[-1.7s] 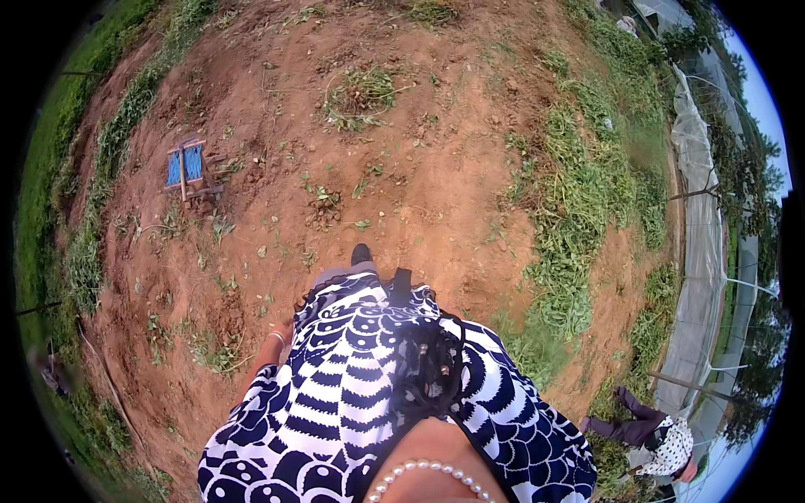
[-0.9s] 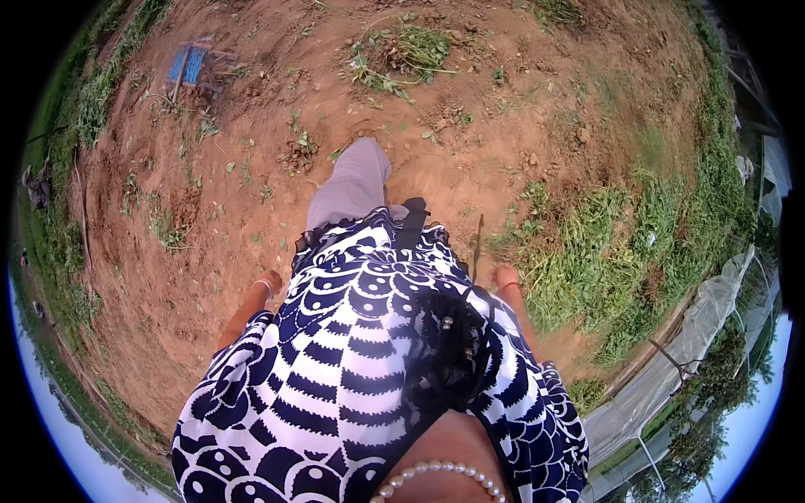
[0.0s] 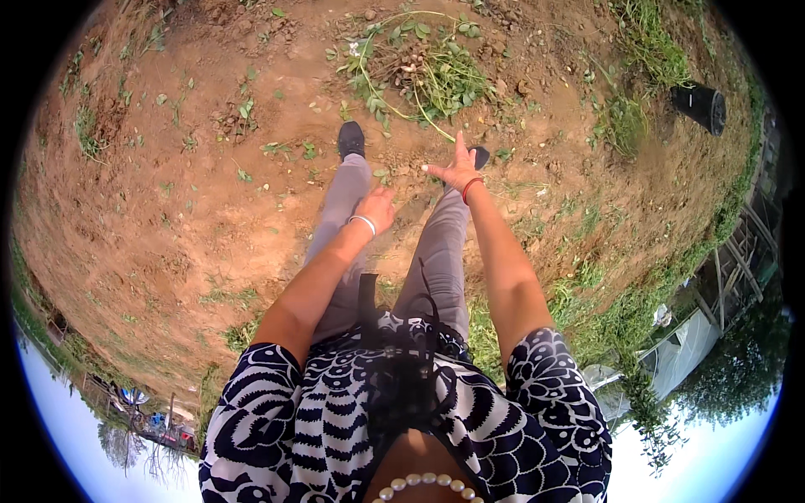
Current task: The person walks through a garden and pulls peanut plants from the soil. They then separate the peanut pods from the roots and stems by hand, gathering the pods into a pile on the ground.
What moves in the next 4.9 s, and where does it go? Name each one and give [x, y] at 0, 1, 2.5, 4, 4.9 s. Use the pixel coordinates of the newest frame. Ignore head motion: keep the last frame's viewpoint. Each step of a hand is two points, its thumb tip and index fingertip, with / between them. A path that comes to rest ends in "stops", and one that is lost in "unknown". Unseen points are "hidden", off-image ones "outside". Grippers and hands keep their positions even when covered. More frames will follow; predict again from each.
uprooted peanut plant with pods: [434, 75] [551, 70] [449, 108] [444, 135] [509, 113]
left hand: [389, 202]/[391, 190] [437, 165]/[434, 156] [438, 165]/[435, 158] [474, 164]/[462, 155] [559, 235]/[526, 217]
right hand: [423, 170]/[460, 132] [537, 75]/[567, 60] [439, 127]/[442, 116] [502, 237]/[510, 194] [610, 348]/[616, 325]

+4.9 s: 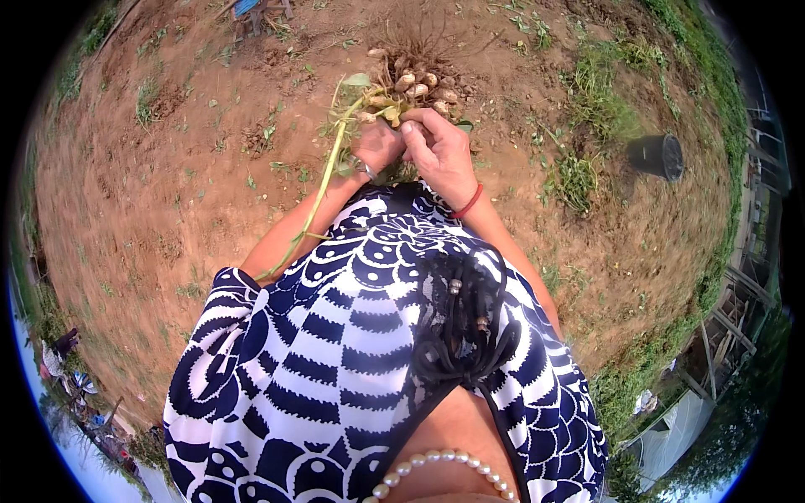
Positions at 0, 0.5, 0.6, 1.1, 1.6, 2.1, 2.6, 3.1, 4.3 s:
uprooted peanut plant with pods: [400, 101] [410, 113] [415, 114] [408, 113] [412, 122] [422, 117] [433, 137] [404, 130] [412, 134]
left hand: [408, 135]/[392, 133] [428, 135]/[415, 137] [436, 140]/[424, 139] [421, 136]/[408, 134] [429, 144]/[427, 123] [425, 132]/[405, 135] [452, 160]/[456, 138] [408, 154]/[397, 148] [422, 147]/[420, 144]
right hand: [404, 131]/[408, 123] [441, 149]/[441, 154] [449, 156]/[448, 162] [465, 128]/[471, 131] [441, 139]/[449, 137] [524, 164]/[515, 166] [468, 149]/[487, 148] [539, 190]/[522, 189] [441, 209]/[444, 200]

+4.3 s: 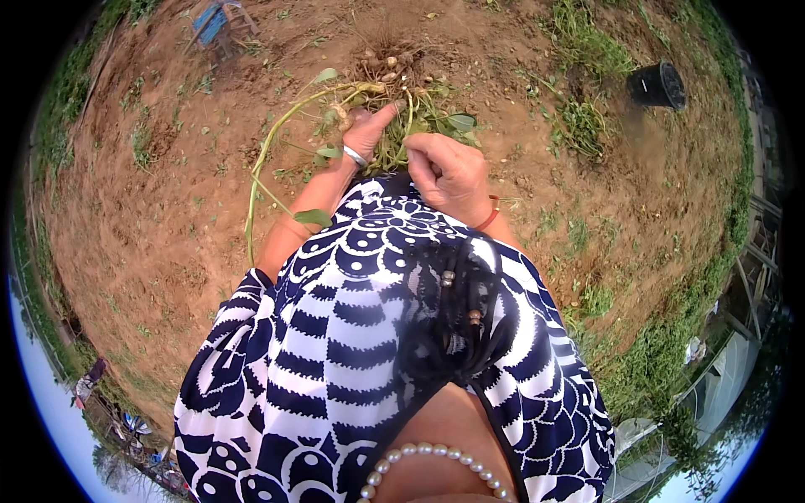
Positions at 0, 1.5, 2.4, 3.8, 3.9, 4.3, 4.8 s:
uprooted peanut plant with pods: [384, 98] [392, 104] [396, 112] [440, 116] [463, 125] [550, 154] [598, 139]
left hand: [396, 108]/[396, 107] [415, 128]/[406, 130] [403, 127]/[407, 126] [447, 139]/[441, 125] [465, 143]/[463, 135] [553, 180]/[552, 170] [602, 157]/[597, 152]
right hand: [414, 154]/[413, 142] [425, 89]/[442, 82] [477, 117]/[477, 117] [454, 133]/[470, 138] [480, 144]/[494, 149] [573, 171]/[570, 174] [624, 152]/[620, 149]

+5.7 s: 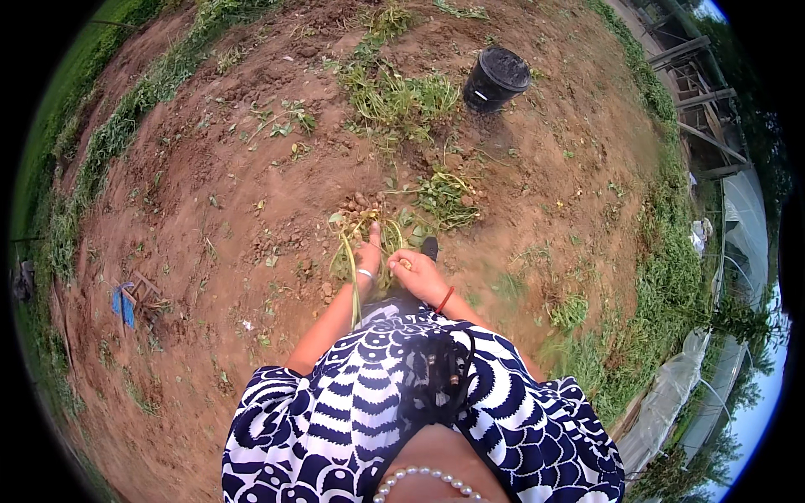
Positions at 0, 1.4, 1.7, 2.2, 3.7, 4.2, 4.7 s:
uprooted peanut plant with pods: [367, 233] [440, 154] [468, 150] [487, 141] [444, 150] [436, 155] [437, 158]
left hand: [376, 222]/[357, 237] [458, 150]/[436, 170] [483, 149]/[461, 155] [509, 145]/[490, 144] [467, 156]/[454, 145] [457, 159]/[443, 155] [453, 158]/[437, 163]
right hand: [391, 266]/[389, 267] [514, 138]/[507, 138] [511, 182]/[504, 181] [520, 129]/[519, 124] [474, 137]/[475, 130] [469, 135]/[469, 129] [480, 114]/[477, 116]

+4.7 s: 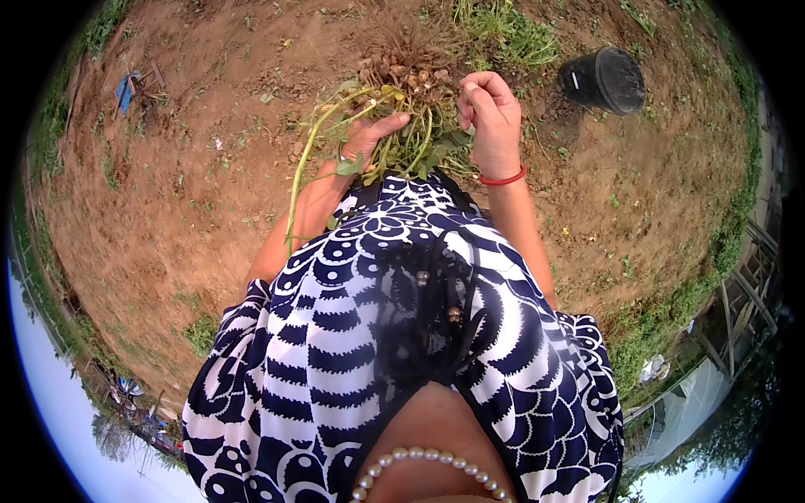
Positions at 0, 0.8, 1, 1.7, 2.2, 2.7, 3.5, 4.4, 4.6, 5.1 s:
uprooted peanut plant with pods: [396, 107] [388, 106] [385, 108] [387, 114] [382, 115] [379, 109] [375, 107] [379, 111] [375, 112] [391, 102]
left hand: [407, 118]/[401, 111] [402, 125]/[392, 106] [401, 128]/[389, 103] [400, 135]/[386, 112] [391, 133]/[400, 124] [386, 126]/[397, 126] [389, 127]/[394, 117] [389, 139]/[385, 116] [385, 126]/[393, 117] [397, 119]/[401, 102]
right hand: [464, 88]/[462, 87] [421, 87]/[440, 85] [420, 88]/[444, 85] [425, 90]/[440, 89] [421, 114]/[433, 119] [413, 111]/[426, 116] [396, 91]/[418, 82] [411, 102]/[426, 91] [417, 101]/[426, 89] [435, 98]/[444, 86]

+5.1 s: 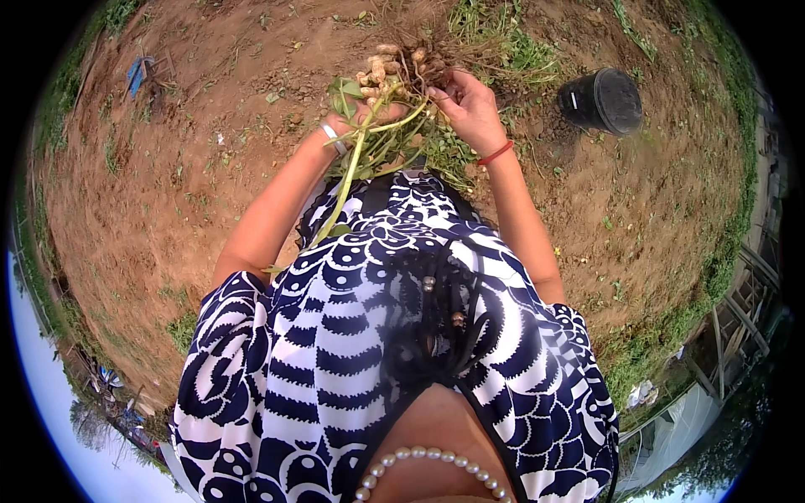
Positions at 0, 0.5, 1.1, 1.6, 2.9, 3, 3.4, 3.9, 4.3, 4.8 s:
uprooted peanut plant with pods: [392, 98] [376, 60] [376, 81] [370, 81] [361, 79] [365, 81] [365, 85] [372, 79] [342, 91] [340, 89]
left hand: [397, 113]/[402, 100] [385, 63]/[369, 44] [382, 90]/[354, 74] [377, 90]/[346, 74] [362, 94]/[344, 80] [367, 96]/[345, 85] [359, 92]/[341, 84] [368, 101]/[350, 87] [331, 92]/[317, 95] [332, 90]/[321, 85]
right hand: [434, 93]/[444, 83] [395, 67]/[404, 54] [385, 97]/[403, 90] [368, 100]/[395, 100] [354, 103]/[380, 104] [364, 105]/[380, 115] [356, 170]/[359, 177] [361, 111]/[379, 107] [452, 109]/[422, 114] [643, 118]/[633, 121]

